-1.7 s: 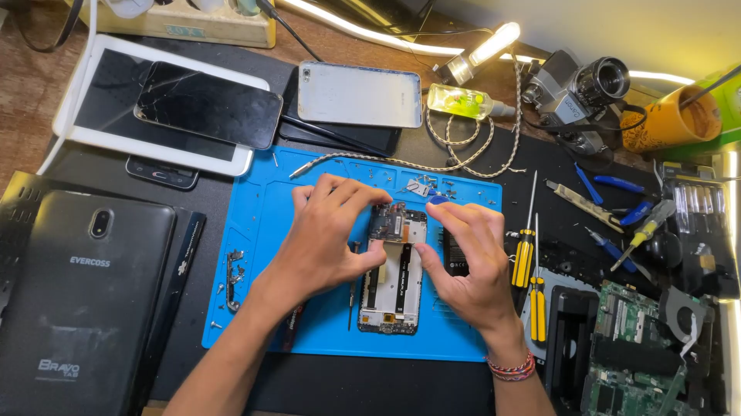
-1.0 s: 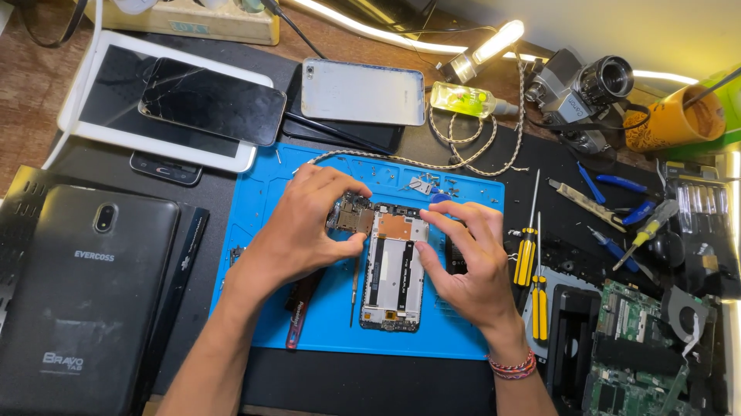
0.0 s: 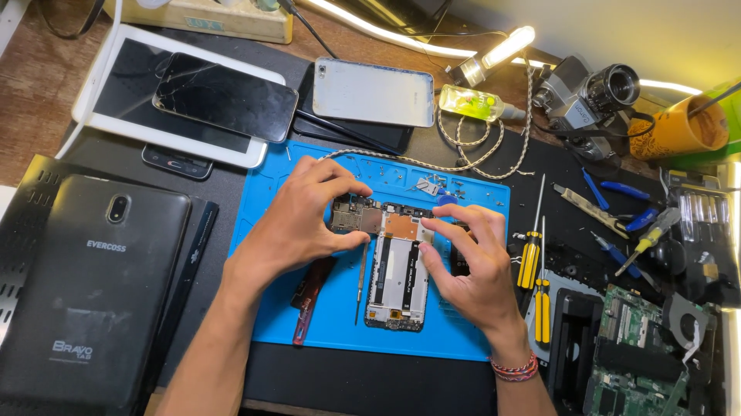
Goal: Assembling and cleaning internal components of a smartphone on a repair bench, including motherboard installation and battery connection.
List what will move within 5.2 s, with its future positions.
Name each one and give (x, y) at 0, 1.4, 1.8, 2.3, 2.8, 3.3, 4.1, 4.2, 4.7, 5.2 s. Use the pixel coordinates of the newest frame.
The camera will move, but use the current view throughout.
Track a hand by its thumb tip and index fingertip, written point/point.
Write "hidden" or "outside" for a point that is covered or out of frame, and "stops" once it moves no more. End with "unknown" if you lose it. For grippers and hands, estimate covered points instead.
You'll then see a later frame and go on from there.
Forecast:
small smartphone motherboard: (355, 217) (407, 223) stops
left hand: (360, 238)/(369, 193) (373, 238)/(381, 204) (373, 231)/(378, 207) (374, 231)/(366, 229) (372, 227)/(366, 229) (375, 236)/(382, 221) (375, 236)/(378, 232) (374, 237)/(379, 231) (374, 237)/(373, 228) (376, 235)/(368, 227)
right hand: (423, 242)/(421, 221) (426, 239)/(434, 209) (424, 237)/(427, 222) (427, 239)/(425, 227) (428, 240)/(425, 229) (422, 240)/(423, 225) (420, 243)/(419, 227) (420, 243)/(419, 227) (419, 242)/(421, 227) (420, 246)/(427, 229)

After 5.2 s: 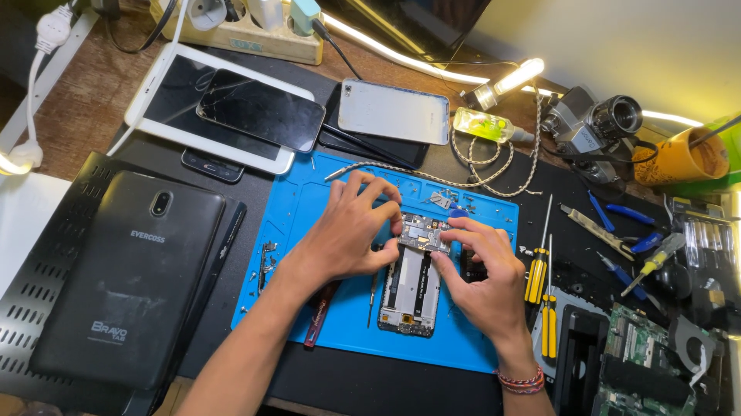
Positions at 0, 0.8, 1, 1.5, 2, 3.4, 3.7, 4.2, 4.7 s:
small smartphone motherboard: (425, 233) (436, 228) (432, 229) (432, 227) (436, 228) (433, 236) (435, 236) (430, 247) (441, 232)
left hand: (392, 241)/(385, 234) (409, 247)/(418, 206) (409, 243)/(418, 207) (412, 242)/(421, 207) (413, 232)/(424, 203) (408, 224)/(417, 215) (411, 228)/(420, 219) (418, 241)/(424, 236) (420, 226)/(427, 213)
right hand: (434, 253)/(441, 237) (449, 248)/(457, 229) (444, 249)/(455, 230) (445, 250)/(456, 230) (446, 247)/(459, 233) (440, 253)/(453, 239) (447, 250)/(458, 240) (453, 249)/(467, 233) (464, 241)/(468, 231)

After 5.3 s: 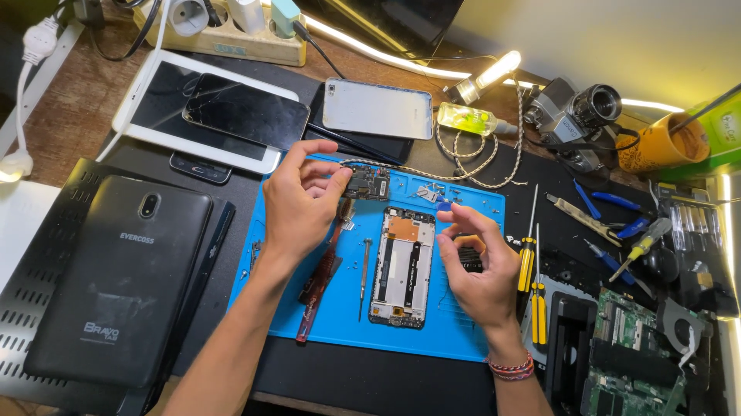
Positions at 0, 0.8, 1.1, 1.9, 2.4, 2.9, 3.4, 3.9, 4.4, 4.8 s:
small smartphone motherboard: (365, 183) (413, 221) (416, 229) (423, 232) (357, 177) (335, 192) (326, 191) (366, 183) (362, 177) (359, 175)
red toothbrush: (325, 269) (325, 269) (325, 269) (325, 269) (325, 269) (325, 269) (314, 281) (447, 253) (421, 235) (417, 228)
left hand: (344, 172)/(335, 149) (394, 203)/(392, 183) (399, 217)/(401, 196) (416, 234)/(418, 190) (347, 172)/(348, 139) (329, 185)/(333, 159) (321, 181)/(334, 156) (364, 184)/(362, 155) (362, 180)/(366, 169) (357, 174)/(364, 165)
right hand: (438, 236)/(453, 205) (418, 248)/(443, 204) (420, 248)/(439, 210) (424, 264)/(447, 218) (466, 230)/(469, 214) (388, 265)/(374, 258) (339, 256)/(320, 265) (475, 254)/(446, 242) (436, 256)/(424, 247) (433, 251)/(423, 236)

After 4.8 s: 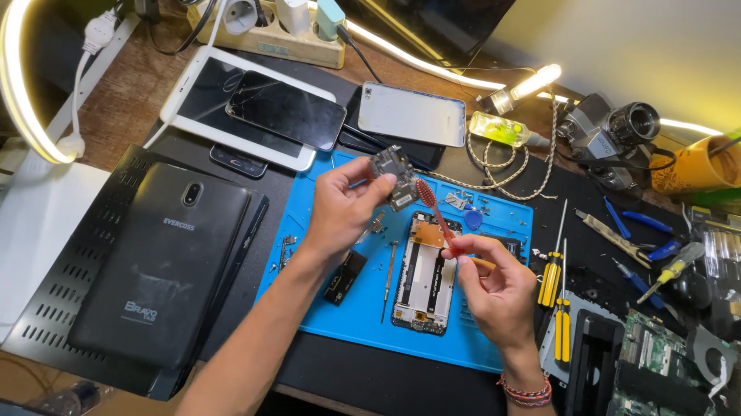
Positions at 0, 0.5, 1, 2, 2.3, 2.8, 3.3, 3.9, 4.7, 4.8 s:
small smartphone motherboard: (395, 178) (396, 188) (388, 195) (387, 194) (388, 194) (391, 197) (397, 200) (417, 225) (413, 191) (396, 180)
red toothbrush: (447, 235) (445, 235) (463, 237) (447, 242) (448, 242) (449, 242) (452, 238) (477, 235) (460, 244) (446, 244)
left hand: (394, 177)/(400, 168) (397, 184)/(410, 183) (404, 184)/(404, 194) (409, 197)/(400, 213) (410, 197)/(405, 209) (412, 197)/(413, 210) (418, 206)/(424, 180) (434, 240)/(446, 182) (416, 187)/(416, 181) (402, 177)/(404, 171)
right hand: (462, 259)/(453, 243) (457, 260)/(450, 243) (464, 254)/(468, 233) (449, 258)/(450, 236) (449, 257)/(449, 235) (449, 258)/(450, 236) (449, 253)/(451, 226) (470, 248)/(473, 228) (459, 251)/(442, 245) (447, 254)/(438, 239)

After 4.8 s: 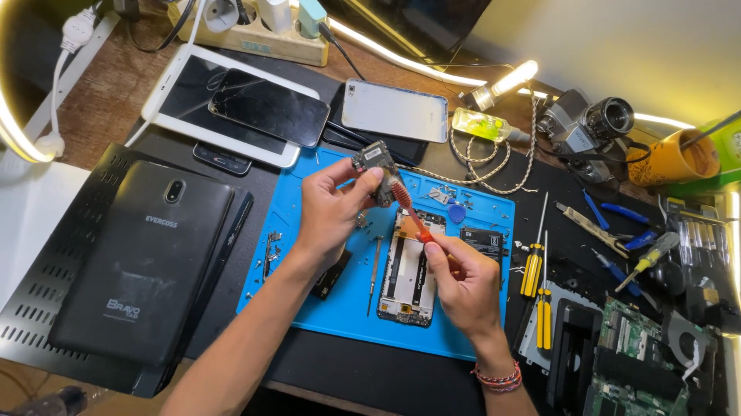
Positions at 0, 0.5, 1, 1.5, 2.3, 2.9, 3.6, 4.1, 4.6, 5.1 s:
small smartphone motherboard: (377, 172) (373, 171) (379, 176) (394, 190) (404, 202) (365, 164) (387, 189) (390, 187) (387, 175) (392, 183)
red toothbrush: (424, 233) (425, 234) (419, 243) (431, 233) (442, 231) (441, 232) (432, 236) (459, 226) (451, 232) (446, 233)
left hand: (383, 170)/(385, 164) (378, 166)/(382, 166) (383, 171)/(391, 170) (405, 199)/(412, 182) (407, 200)/(413, 196) (364, 159)/(366, 158) (394, 181)/(394, 185) (392, 184)/(388, 172) (389, 180)/(391, 189) (392, 193)/(399, 207)
right hand: (429, 244)/(420, 231) (431, 245)/(417, 237) (428, 252)/(410, 243) (438, 242)/(420, 232) (450, 240)/(428, 233) (444, 240)/(428, 230) (441, 245)/(432, 241) (466, 233)/(459, 225) (453, 240)/(452, 229) (446, 244)/(450, 228)

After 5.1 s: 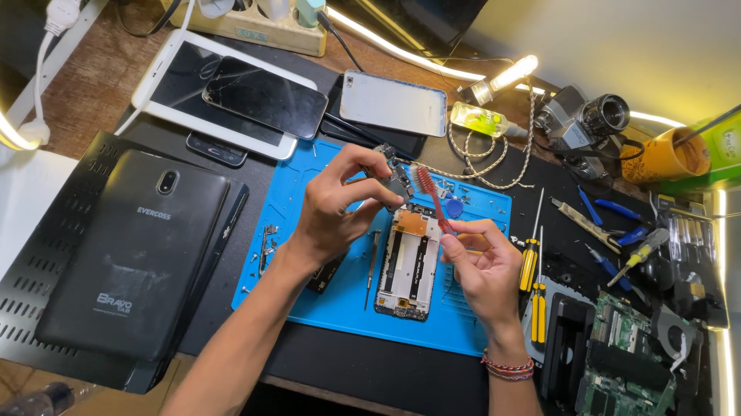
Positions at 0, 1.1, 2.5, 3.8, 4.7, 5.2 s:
small smartphone motherboard: (394, 176) (411, 197) (409, 193) (439, 234) (438, 223) (417, 205)
red toothbrush: (446, 228) (449, 227) (466, 220) (498, 221) (462, 218) (454, 233)
left hand: (393, 186)/(401, 200) (404, 201)/(401, 221) (405, 199)/(397, 217) (416, 235)/(412, 253) (423, 223)/(412, 248) (406, 206)/(396, 232)
right hand: (445, 238)/(450, 223) (442, 234)/(449, 216) (462, 230)/(470, 216) (470, 236)/(464, 238) (470, 226)/(459, 222) (463, 237)/(442, 243)

